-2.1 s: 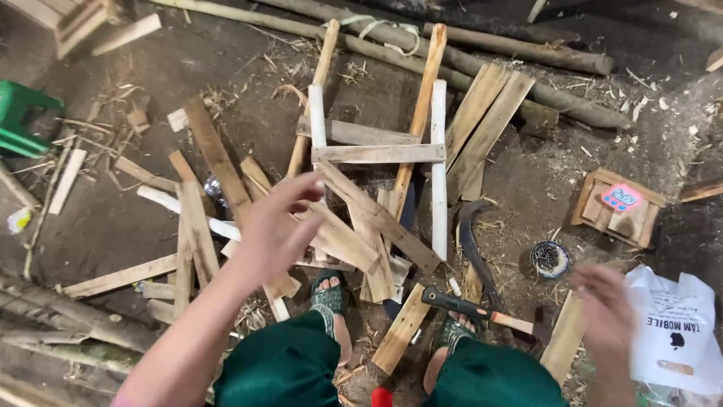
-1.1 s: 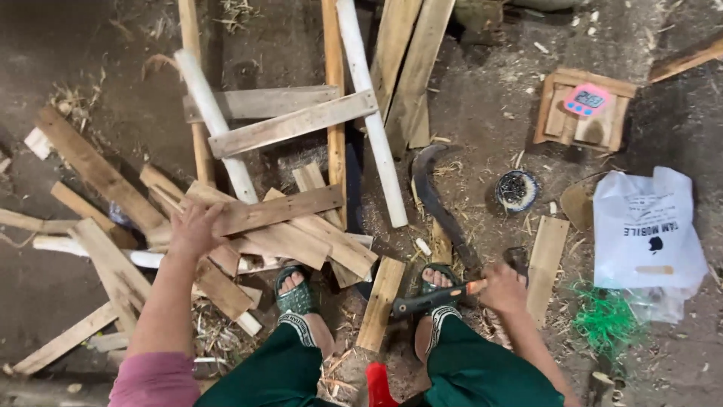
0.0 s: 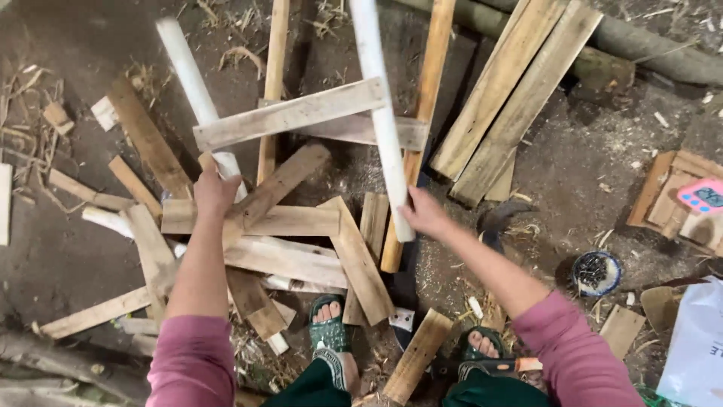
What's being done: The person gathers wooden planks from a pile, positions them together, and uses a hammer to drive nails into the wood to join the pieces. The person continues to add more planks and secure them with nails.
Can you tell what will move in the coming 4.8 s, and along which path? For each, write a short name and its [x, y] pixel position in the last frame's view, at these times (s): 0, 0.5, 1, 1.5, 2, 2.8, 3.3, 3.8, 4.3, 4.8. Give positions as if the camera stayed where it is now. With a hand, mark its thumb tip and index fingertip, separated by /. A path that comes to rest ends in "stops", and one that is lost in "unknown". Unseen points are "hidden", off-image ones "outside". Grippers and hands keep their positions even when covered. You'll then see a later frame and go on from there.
narrow weathered plank with dark streak: [262, 201] [262, 201] [262, 201] [262, 201] [262, 201] [262, 201] [262, 201] [262, 201] [239, 217] [187, 237]
stack of yellowish planks: [497, 88] [497, 88] [497, 88] [497, 88] [490, 101] [390, 295] [394, 279] [412, 251] stops
long pale yellowish plank: [526, 104] [517, 126] [522, 123] [548, 127] [534, 142] stops
left hand: [238, 178]/[216, 162] [294, 260]/[293, 243] [326, 282]/[327, 263] [330, 285]/[330, 266] [330, 291]/[329, 273] [407, 301]/[411, 262] [395, 277]/[381, 266] [353, 306]/[357, 316] [238, 247]/[219, 224] [212, 299]/[190, 287]
right hand: [395, 213]/[403, 191] [495, 140]/[507, 121] [507, 155]/[517, 147] [541, 160]/[558, 145] [469, 123]/[502, 113] [418, 344]/[412, 295] [430, 325]/[424, 298] [450, 278]/[451, 244] [486, 318]/[482, 287] [482, 300]/[473, 278]

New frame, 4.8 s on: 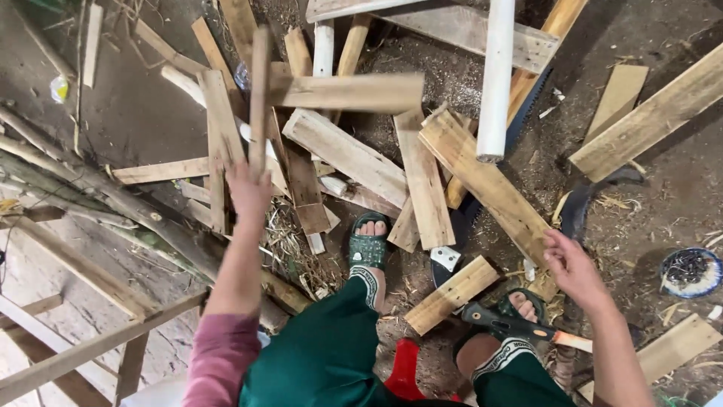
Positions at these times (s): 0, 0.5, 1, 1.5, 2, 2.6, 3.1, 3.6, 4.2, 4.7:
short tan plank with nail holes: [342, 92] [339, 59] [292, 26] [466, 228] [463, 221] [398, 225] stops
narrow weathered plank with dark streak: [260, 102] [251, 129] stops
dark brown plank: [303, 175] [303, 175] [303, 175] [303, 175] [303, 175] [254, 159] [364, 185] [491, 228] [505, 193] [503, 194]
left hand: [271, 172]/[253, 155] [346, 78]/[330, 50] [273, 56]/[276, 36] [456, 226]/[474, 225] [289, 189]/[276, 187] [265, 235]/[267, 221] [247, 221]/[254, 215] [397, 190]/[410, 188] [431, 132]/[428, 124] [429, 136]/[430, 123]
right hand: [544, 257]/[541, 232] [544, 260]/[545, 230] [548, 253]/[540, 228] [523, 284]/[517, 263] [538, 275]/[535, 257] [449, 259]/[438, 233] [559, 232]/[535, 201] [576, 280]/[592, 255] [560, 260]/[557, 255] [554, 275]/[560, 255]

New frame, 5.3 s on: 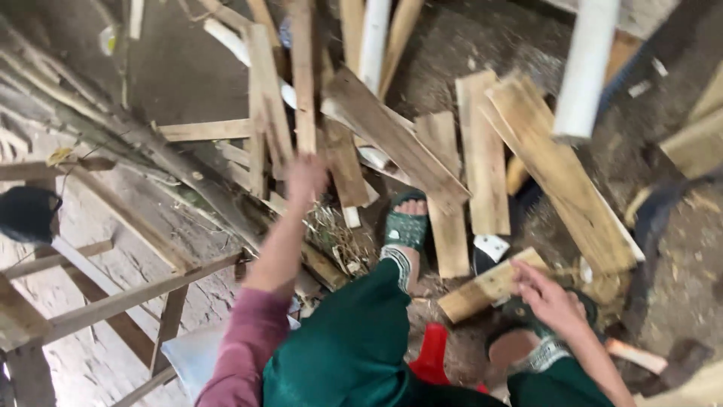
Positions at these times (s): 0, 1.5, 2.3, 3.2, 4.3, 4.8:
narrow weathered plank with dark streak: [304, 81] [304, 81] [304, 81] [261, 127] [553, 174] [562, 184]
long wide brown plank: hidden [324, 74] [376, 71] stops
stack of yellowish planks: [559, 172] [559, 172] [559, 172] [559, 172] [559, 172] [585, 190]
left hand: [319, 160]/[317, 164] [310, 208]/[316, 181] [344, 183]/[319, 154] [244, 190]/[268, 167] [504, 125]/[497, 57] [520, 105]/[533, 77]
right hand: [523, 286]/[515, 261] [528, 277]/[520, 254] [527, 276]/[522, 258] [535, 274]/[528, 255] [603, 266]/[612, 256] [602, 277]/[629, 262]

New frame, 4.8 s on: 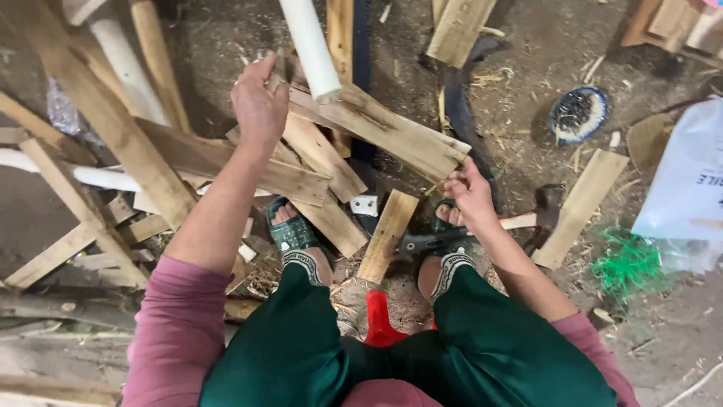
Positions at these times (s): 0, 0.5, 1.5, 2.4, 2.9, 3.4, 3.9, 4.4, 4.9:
narrow weathered plank with dark streak: [373, 127] [372, 127] [391, 192] [386, 159] [379, 144] [360, 122] [360, 122] [369, 173] [198, 180]
long wide brown plank: [113, 113] [113, 113] [113, 113] [113, 113] [113, 113] [113, 113] [132, 158] [104, 201] [68, 236]
stack of yellowish planks: [390, 122] [388, 125] [399, 188] [391, 143] [421, 109] [461, 58] [444, 69] stops
left hand: [281, 85]/[273, 56] [283, 95]/[271, 89] [388, 221]/[393, 140] [358, 113]/[339, 103] [318, 150]/[326, 155] [314, 184]/[310, 167] [181, 207]/[126, 206] [127, 252]/[120, 240] [78, 262]/[71, 243]
right hand: [453, 181]/[466, 156] [463, 162]/[478, 129] [406, 147]/[393, 128] [406, 151]/[399, 136] [422, 133]/[420, 126] [477, 79]/[470, 79] [343, 156]/[368, 114] [375, 191]/[376, 156] [252, 179]/[221, 147]

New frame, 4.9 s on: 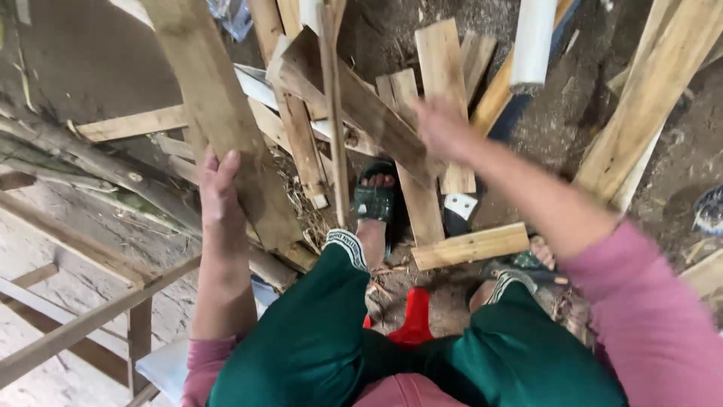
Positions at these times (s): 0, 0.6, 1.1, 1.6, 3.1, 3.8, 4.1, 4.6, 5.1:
short tan plank with nail holes: [413, 175] [413, 175] [349, 216] [364, 210] stops
narrow weathered plank with dark streak: [334, 113] [308, 194] stops
long wide brown plank: [217, 113] [249, 123] [99, 138] [105, 157] [529, 128] [578, 127] [592, 162] [653, 178] [646, 178]
wide whitish plank: hidden hidden [338, 99] [285, 71] [312, 121] [264, 176] stops
narrow orange-tan slat: outside outside outside outside outside [291, 20] [285, 18] [257, 77] [327, 27]
left hand: [240, 144]/[232, 122] [268, 157]/[269, 137] [141, 169]/[127, 152] [159, 173]/[150, 156] [369, 146]/[381, 109] [325, 108]/[307, 100] [259, 82]/[283, 37] [226, 159]/[213, 144] [367, 136]/[373, 111]
right hand: [403, 135]/[388, 91] [416, 121]/[405, 103] [283, 151]/[283, 123] [300, 53]/[301, 60] [565, 130]/[559, 109] [655, 120]/[681, 168] [698, 144]/[691, 180] [719, 182]/outside [696, 181]/outside

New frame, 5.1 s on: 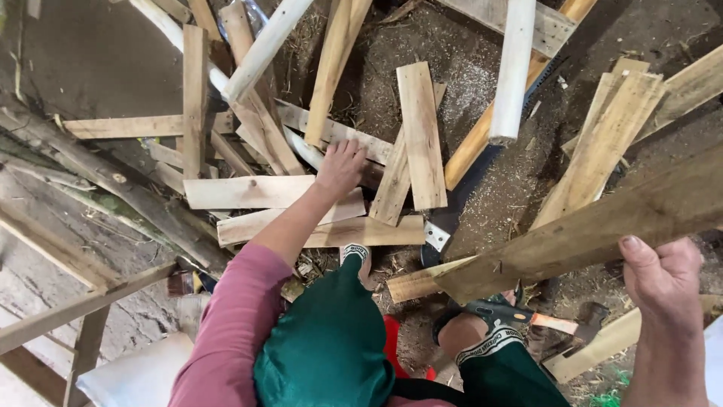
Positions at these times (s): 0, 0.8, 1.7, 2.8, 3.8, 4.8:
hammer with black and orange handle: [529, 318] [529, 318] [533, 324] outside [555, 346] [582, 292]
long wide brown plank: [587, 226] [661, 202] [468, 133] [646, 400] [550, 203] [551, 166]
left hand: [356, 169]/[364, 148] [497, 275]/[502, 250] [396, 208]/[403, 197] [512, 297]/[508, 282] [452, 249]/[455, 243] [470, 213]/[466, 178]
right hand: [625, 234]/[652, 281] [615, 228]/[611, 210] [526, 324]/[529, 303] outside [522, 319]/[519, 295] [554, 299]/[554, 279]

